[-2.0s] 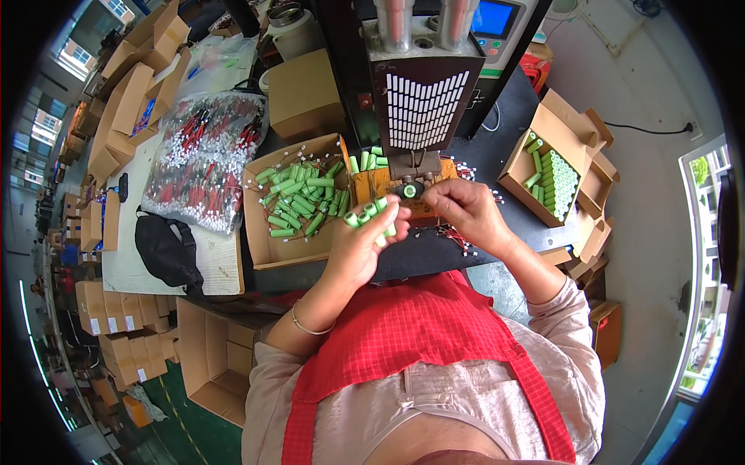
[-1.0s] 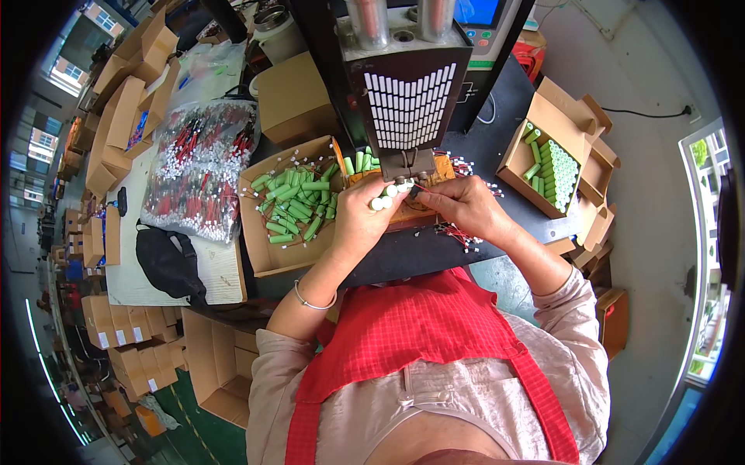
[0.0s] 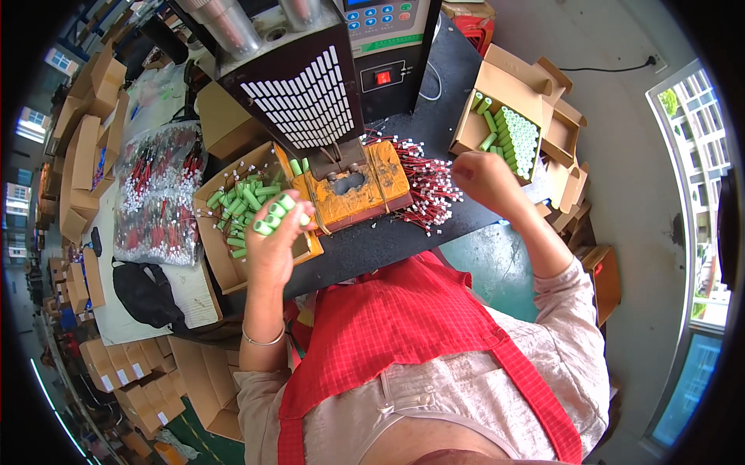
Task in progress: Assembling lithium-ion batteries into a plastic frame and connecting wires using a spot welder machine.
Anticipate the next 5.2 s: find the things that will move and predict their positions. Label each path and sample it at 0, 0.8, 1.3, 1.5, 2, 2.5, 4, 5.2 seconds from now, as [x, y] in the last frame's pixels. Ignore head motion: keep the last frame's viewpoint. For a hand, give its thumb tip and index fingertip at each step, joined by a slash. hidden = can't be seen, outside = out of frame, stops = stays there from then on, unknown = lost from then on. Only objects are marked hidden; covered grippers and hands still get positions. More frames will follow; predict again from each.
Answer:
bunch of green batteries: [275, 215] [336, 211] [293, 228] [296, 243] [338, 194] [341, 188] [360, 204] [331, 192]
red-black wire with white connector: hidden [372, 232] [377, 220] [379, 215] [385, 202] [379, 185] [378, 193] [370, 182]
left hand: [298, 209]/[297, 193] [364, 205]/[356, 189] [322, 220]/[313, 203] [324, 235]/[315, 217] [354, 197]/[344, 180] [352, 189]/[345, 176] [366, 207]/[356, 190] [340, 189]/[330, 180]
right hand: [455, 175]/[459, 172] [388, 241]/[379, 235] [392, 284]/[376, 280] [383, 312]/[371, 309] [389, 191]/[389, 198] [385, 188]/[387, 188] [380, 186]/[377, 178] [372, 175]/[365, 172]

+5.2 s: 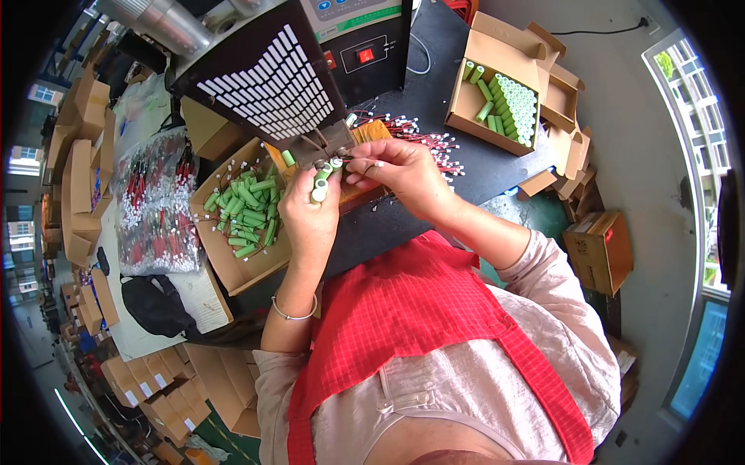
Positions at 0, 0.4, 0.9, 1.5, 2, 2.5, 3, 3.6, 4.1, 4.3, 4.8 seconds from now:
bunch of green batteries: [324, 179] [236, 216] [298, 193] [332, 173] [333, 172] [308, 188] [332, 177] [262, 191] [271, 208] [284, 203] [347, 188]
red-black wire with white connector: hidden [414, 199] [454, 129] [386, 188] [383, 190] [367, 205] [358, 161] hidden hidden hidden hidden
red-black wire with white connector: hidden hidden hidden hidden hidden hidden hidden hidden [418, 185] [452, 142] [399, 203]
left hand: [332, 174]/[321, 166] [248, 207]/[242, 196] [323, 187]/[310, 175] [349, 169]/[337, 165] [349, 169]/[337, 161] [329, 191]/[325, 176] [346, 172]/[336, 163] [280, 182]/[267, 167] [287, 199]/[282, 184] [310, 199]/[304, 178] [369, 188]/[364, 168]
right hand: [364, 156]/[356, 154] [425, 202]/[434, 197] [461, 138]/[466, 138] [402, 192]/[396, 183] [391, 184]/[389, 179] [380, 197]/[378, 192] [364, 158]/[365, 165] [403, 154]/[401, 150] [425, 185]/[434, 179] [458, 146]/[466, 147] [411, 212]/[408, 206]

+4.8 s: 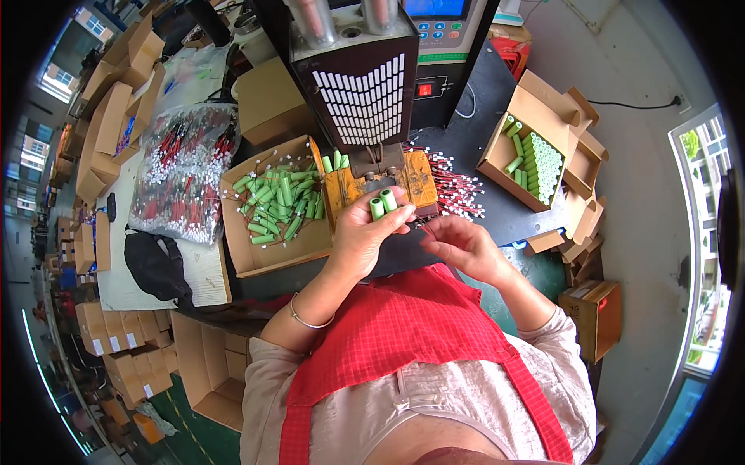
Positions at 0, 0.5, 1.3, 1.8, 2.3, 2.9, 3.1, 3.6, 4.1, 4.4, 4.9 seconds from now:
bunch of green batteries: [383, 205] [370, 189] [368, 199] [371, 189] [345, 189] [325, 190] [342, 197] [383, 203] [374, 209] [379, 213] [381, 195]
red-black wire with white connector: [424, 230] [399, 193] [403, 218] [408, 195] hidden hidden hidden hidden hidden hidden hidden
red-black wire with white connector: hidden hidden hidden hidden hidden [450, 206] [485, 170] [452, 227] [438, 225] [437, 231] [415, 212]
left hand: [403, 210]/[401, 190] [385, 194]/[380, 180] [377, 205]/[378, 191] [380, 194]/[376, 181] [359, 185]/[355, 175] [329, 195]/[326, 174] [356, 206]/[351, 180] [398, 212]/[396, 188] [388, 218]/[386, 194] [392, 220]/[389, 198] [392, 205]/[388, 185]
right hand: [433, 241]/[431, 235] [406, 190]/[407, 203] [418, 223]/[416, 219] [401, 197]/[400, 187] [416, 184]/[415, 172] [459, 207]/[464, 204] [500, 185]/[502, 187] [459, 229]/[459, 233] [449, 227]/[449, 232] [447, 234]/[447, 238] [418, 203]/[416, 211]

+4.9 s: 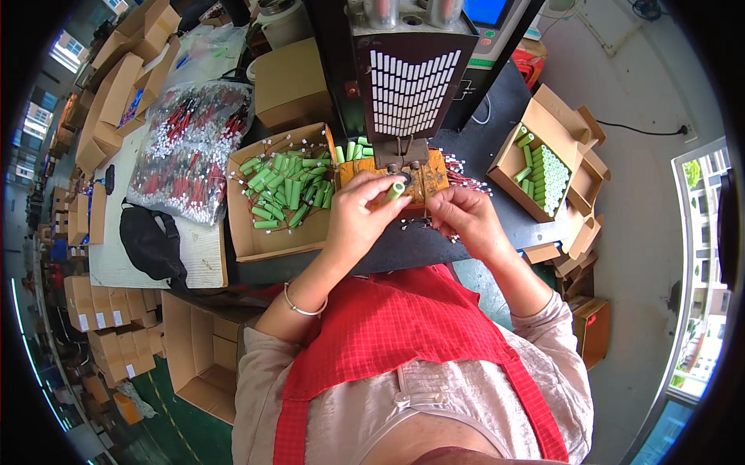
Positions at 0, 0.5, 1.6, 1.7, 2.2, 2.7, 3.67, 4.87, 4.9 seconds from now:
bunch of green batteries: [396, 191] [397, 175] [394, 176] [391, 175] [312, 172] hidden hidden hidden hidden
bunch of green batteries: hidden hidden hidden hidden hidden hidden [516, 162] [385, 232] [378, 224]
red-black wire with white connector: [427, 210] [412, 179] [408, 173] [406, 172] hidden hidden hidden hidden hidden
left hand: [406, 201]/[403, 181] [398, 185]/[395, 172] [389, 184]/[387, 172] [387, 185]/[386, 173] [315, 178]/[308, 161] [286, 178]/[277, 160] [468, 247]/[474, 217] [415, 243]/[412, 228] [408, 230]/[402, 214]
right hand: [431, 201]/[428, 209] [416, 181]/[415, 193] [407, 176]/[408, 191] [407, 175]/[405, 190] [435, 217]/[440, 186] [520, 162]/[523, 151] [526, 147]/[518, 151] [465, 162]/[461, 164] [454, 172]/[451, 173]

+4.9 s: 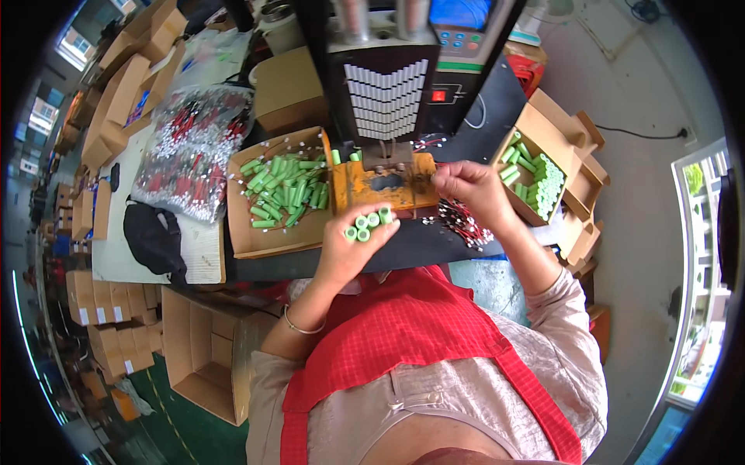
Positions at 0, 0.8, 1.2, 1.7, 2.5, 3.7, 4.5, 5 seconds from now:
bunch of green batteries: [368, 224] [375, 185] [362, 193] [360, 187] [374, 185] [339, 184] [371, 186] [373, 186]
red-black wire with white connector: [431, 181] [401, 173] [411, 197] [399, 192] [398, 182] hidden hidden hidden
red-black wire with white connector: hidden hidden hidden hidden hidden [484, 175] [436, 194] [421, 184]
left hand: [396, 231]/[391, 215] [388, 187]/[381, 174] [381, 195]/[372, 182] [380, 191]/[372, 177] [388, 185]/[385, 173] [364, 185]/[360, 172] [387, 189]/[378, 178] [388, 190]/[379, 179]
right hand: [441, 174]/[439, 175] [399, 178]/[401, 184] [423, 202]/[412, 203] [407, 198]/[407, 196] [414, 198]/[405, 185] [489, 168]/[486, 172] [435, 191]/[440, 191] [433, 188]/[438, 184]

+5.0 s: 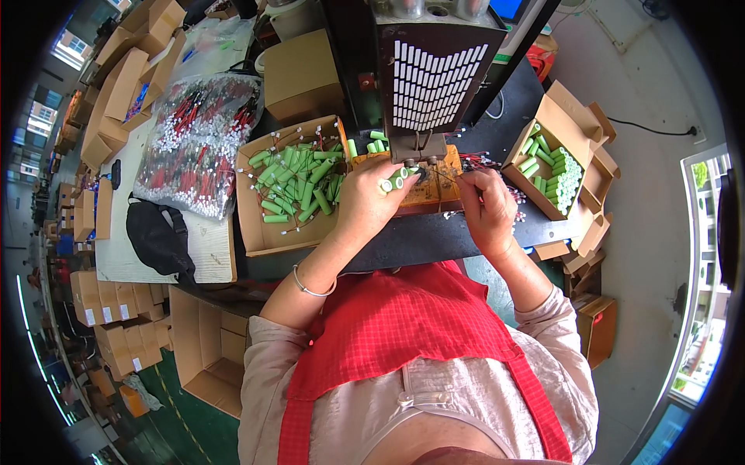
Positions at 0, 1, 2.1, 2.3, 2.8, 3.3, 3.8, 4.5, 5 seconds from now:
bunch of green batteries: [398, 178] [398, 177] [304, 184] [349, 193] [435, 211] [447, 202] [402, 197] [400, 177] [385, 182]
red-black wire with white connector: [449, 178] [426, 174] hidden hidden hidden hidden hidden hidden hidden
red-black wire with white connector: hidden hidden [500, 181] [507, 177] [495, 216] [473, 217] [478, 160] [426, 176] [443, 194]
left hand: [413, 182]/[404, 170] [410, 180]/[405, 166] [323, 188]/[317, 170] [374, 197]/[375, 176] [455, 208]/[458, 197] [472, 213]/[469, 190] [424, 202]/[421, 183] [412, 177]/[407, 167] [404, 191]/[402, 180]
right hand: [461, 182]/[468, 179] [432, 173]/[430, 177] [506, 188]/[505, 184] [516, 184]/[515, 180] [515, 197]/[512, 190] [469, 204]/[462, 196] [487, 164]/[488, 165] [430, 174]/[426, 183] [445, 183]/[437, 195]

